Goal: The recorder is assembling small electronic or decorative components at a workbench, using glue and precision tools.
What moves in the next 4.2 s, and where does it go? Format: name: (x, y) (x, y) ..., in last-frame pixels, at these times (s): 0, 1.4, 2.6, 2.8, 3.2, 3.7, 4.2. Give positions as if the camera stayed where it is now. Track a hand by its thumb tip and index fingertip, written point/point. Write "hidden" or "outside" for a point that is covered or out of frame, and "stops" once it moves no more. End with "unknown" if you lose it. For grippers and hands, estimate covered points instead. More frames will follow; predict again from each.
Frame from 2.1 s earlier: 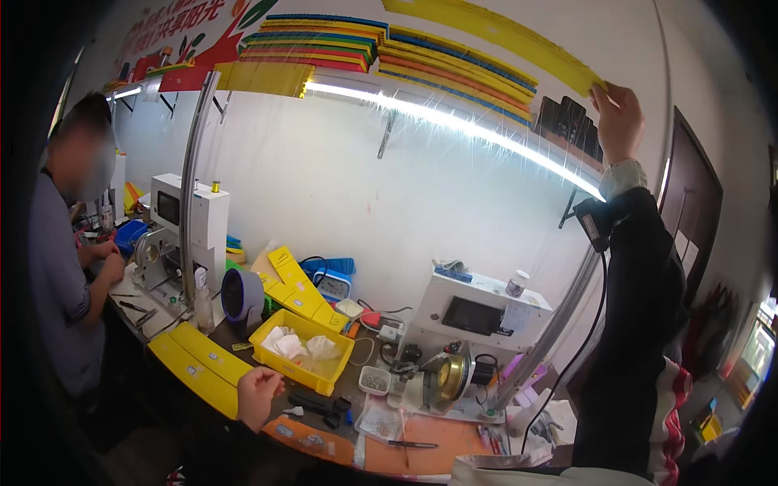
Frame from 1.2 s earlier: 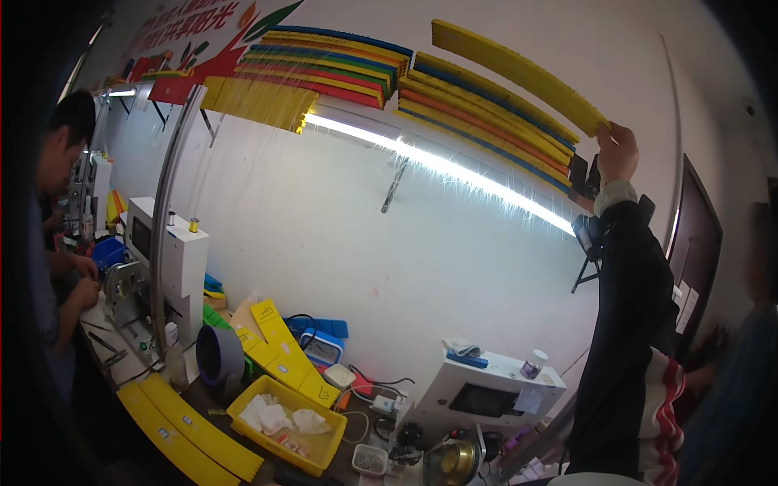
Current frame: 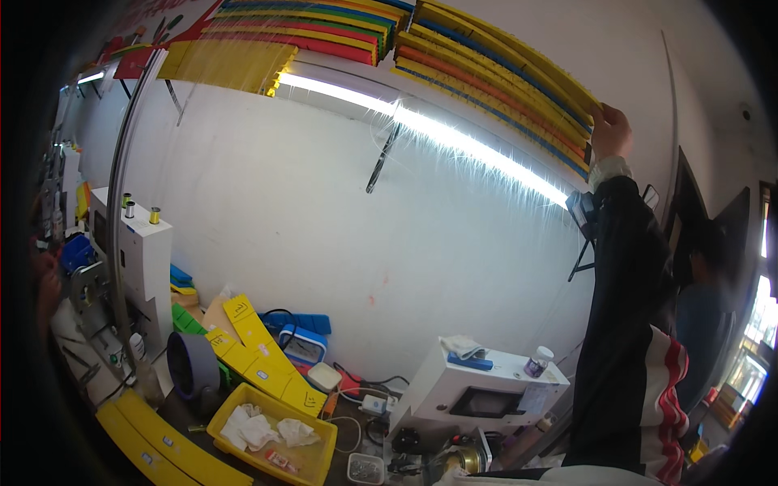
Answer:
bundle of yellow marked boards with threads: hidden (657, 250) (657, 250) (657, 250) (659, 251) (665, 246) (692, 234)
left hand: outside outside (631, 320)/(638, 309) (660, 268)/(661, 254) (646, 236)/(658, 214) (653, 218)/(657, 207) (688, 226)/(688, 205)
right hand: (595, 106)/(603, 106) (748, 226)/(745, 212) (595, 474)/(595, 471) outside outside outside outside

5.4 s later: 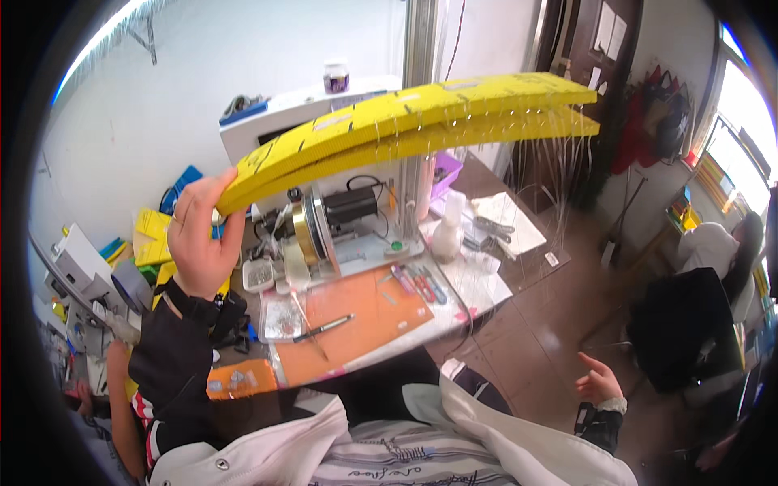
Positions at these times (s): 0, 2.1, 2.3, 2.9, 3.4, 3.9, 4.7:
bundle of yellow marked boards with threads: (413, 119) hidden (508, 231) (468, 358) (489, 297) (517, 277) (514, 283)
small white object: hidden hidden hidden hidden (620, 263) (623, 299) hidden
right hand: (590, 371)/(583, 356) (662, 314)/(657, 322) (613, 383)/(618, 383) (490, 291)/(499, 272) (615, 264)/(623, 256) (615, 301)/(625, 287) (419, 344)/(419, 303)

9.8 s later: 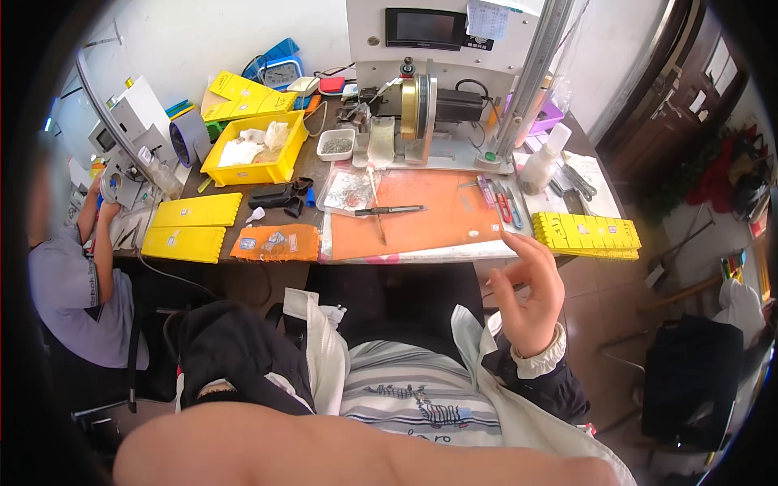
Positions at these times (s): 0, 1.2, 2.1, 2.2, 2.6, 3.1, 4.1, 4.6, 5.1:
left hand: outside outside outside outside (227, 480)/outside (177, 444)/(182, 448) (191, 462)/(198, 466) outside (230, 462)/(263, 461)
right hand: (488, 274)/(500, 238) (495, 272)/(505, 239) (491, 276)/(502, 244) (489, 276)/(500, 243) (489, 277)/(498, 246) (484, 281)/(491, 250) (495, 277)/(503, 247) (540, 259)/(553, 224) (668, 257)/(742, 183)

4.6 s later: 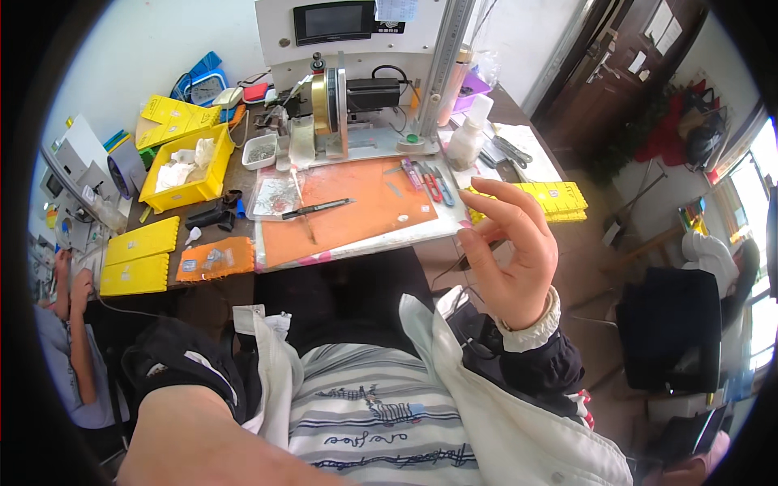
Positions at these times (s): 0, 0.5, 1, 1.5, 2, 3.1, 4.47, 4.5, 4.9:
bundle of yellow marked boards with threads: (545, 200) (545, 200) (545, 200) (545, 200) (545, 200) (547, 177) (527, 181) (529, 183) (536, 192)
metal spring clamp: (512, 151) (512, 151) (512, 151) (512, 151) (512, 151) (512, 151) (571, 170) (568, 189) (509, 251)
left hand: outside (178, 470)/(205, 467) (249, 334)/(357, 331) (326, 293)/(373, 289) (449, 257)/(456, 247) (489, 230)/(501, 200) (488, 237)/(503, 198) (488, 237)/(503, 198) (480, 215)/(498, 198)
right hand: (466, 232)/(471, 194) (598, 206)/(686, 114) (555, 123)/(678, 56) (521, 218)/(653, 100) (560, 266)/(565, 258) (535, 241)/(546, 231) (571, 202)/(572, 193) (573, 224)/(570, 213) (511, 281)/(510, 278)

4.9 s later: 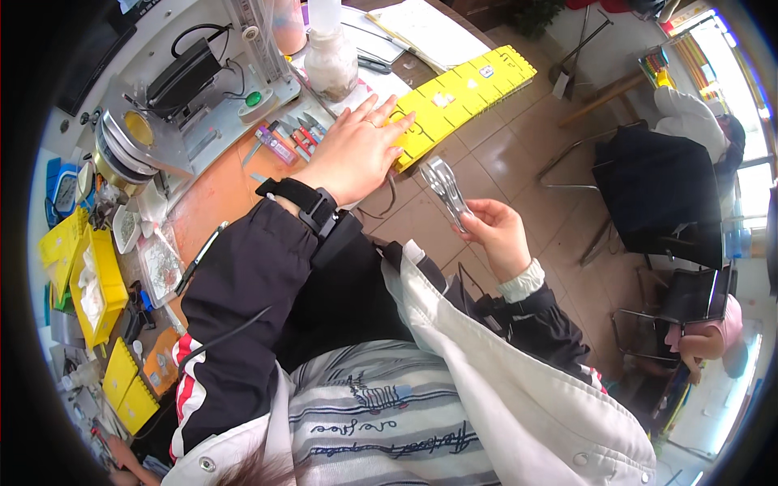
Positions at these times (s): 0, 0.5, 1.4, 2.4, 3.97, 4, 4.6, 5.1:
bundle of yellow marked boards with threads: (459, 97) (461, 100) (462, 100) (470, 91) (434, 105) stops
metal spring clamp: (446, 191) (438, 190) (422, 176) (402, 184) stops
left hand: (391, 147)/(408, 114) (391, 149)/(410, 116) (386, 147)/(408, 116) (429, 139)/(436, 125) (560, 383)/(627, 120) (533, 395)/(616, 129) (145, 264)/(164, 255) (167, 262)/(190, 257)
right hand: (464, 215)/(461, 206) (452, 209)/(452, 204) (425, 203)/(424, 194) (490, 136)/(496, 134) unknown

